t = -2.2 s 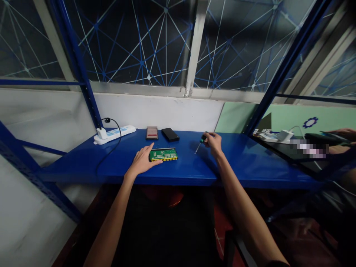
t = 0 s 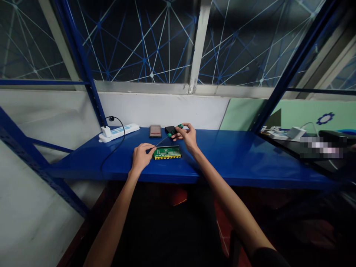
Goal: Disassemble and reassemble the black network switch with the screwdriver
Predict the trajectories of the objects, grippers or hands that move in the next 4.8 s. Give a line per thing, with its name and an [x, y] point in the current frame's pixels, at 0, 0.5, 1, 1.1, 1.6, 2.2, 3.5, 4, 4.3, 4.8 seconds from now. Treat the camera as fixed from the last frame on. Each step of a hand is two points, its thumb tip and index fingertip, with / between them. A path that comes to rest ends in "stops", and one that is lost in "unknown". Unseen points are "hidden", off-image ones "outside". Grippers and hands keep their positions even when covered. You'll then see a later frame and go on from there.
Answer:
left hand: [155, 147]/[156, 148] [155, 147]/[156, 149] [155, 148]/[156, 149] [155, 148]/[156, 149] [155, 148]/[156, 150] [157, 149]/[157, 150] [165, 158]/[164, 150] stops
right hand: [176, 127]/[183, 126] [175, 127]/[180, 126] [175, 127]/[180, 126] [175, 128]/[180, 126] [175, 128]/[177, 125] [175, 127]/[179, 125] [175, 127]/[177, 121] [168, 129]/[170, 118] stops

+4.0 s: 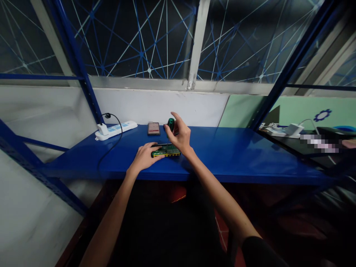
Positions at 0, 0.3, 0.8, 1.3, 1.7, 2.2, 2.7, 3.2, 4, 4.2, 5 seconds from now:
left hand: [164, 155]/[162, 148] [164, 156]/[162, 148] [163, 155]/[162, 148] [164, 155]/[162, 148] [164, 155]/[162, 146] [164, 156]/[162, 144] [164, 155]/[162, 144] [158, 150]/[159, 148] [159, 155]/[159, 149] stops

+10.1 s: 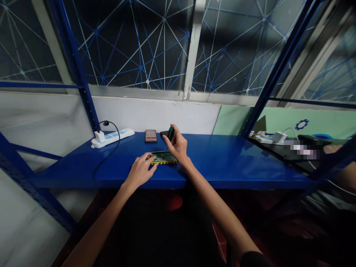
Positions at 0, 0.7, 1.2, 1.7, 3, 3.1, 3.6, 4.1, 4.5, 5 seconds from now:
left hand: [157, 163]/[157, 158] [156, 163]/[157, 158] [157, 163]/[157, 158] [156, 163]/[157, 157] [149, 156]/[148, 155] [148, 156]/[148, 155] [147, 156]/[148, 158] [147, 157]/[148, 159] [148, 157]/[149, 158] [157, 161]/[153, 154]
right hand: [166, 136]/[170, 125] [168, 136]/[171, 125] [168, 137]/[173, 132] [167, 139]/[170, 134] [166, 133]/[172, 131] [165, 134]/[171, 131] [164, 135]/[170, 132] [163, 136]/[169, 132] [164, 135]/[169, 132] [167, 134]/[173, 126]

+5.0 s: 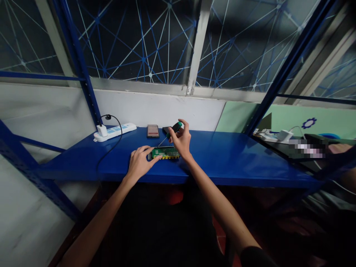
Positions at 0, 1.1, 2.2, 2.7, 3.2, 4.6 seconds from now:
green and black screwdriver: [171, 133] [165, 132] [158, 127] stops
right hand: [170, 129]/[176, 121] [166, 131]/[167, 120] [155, 127]/[157, 113] [159, 125]/[161, 114] stops

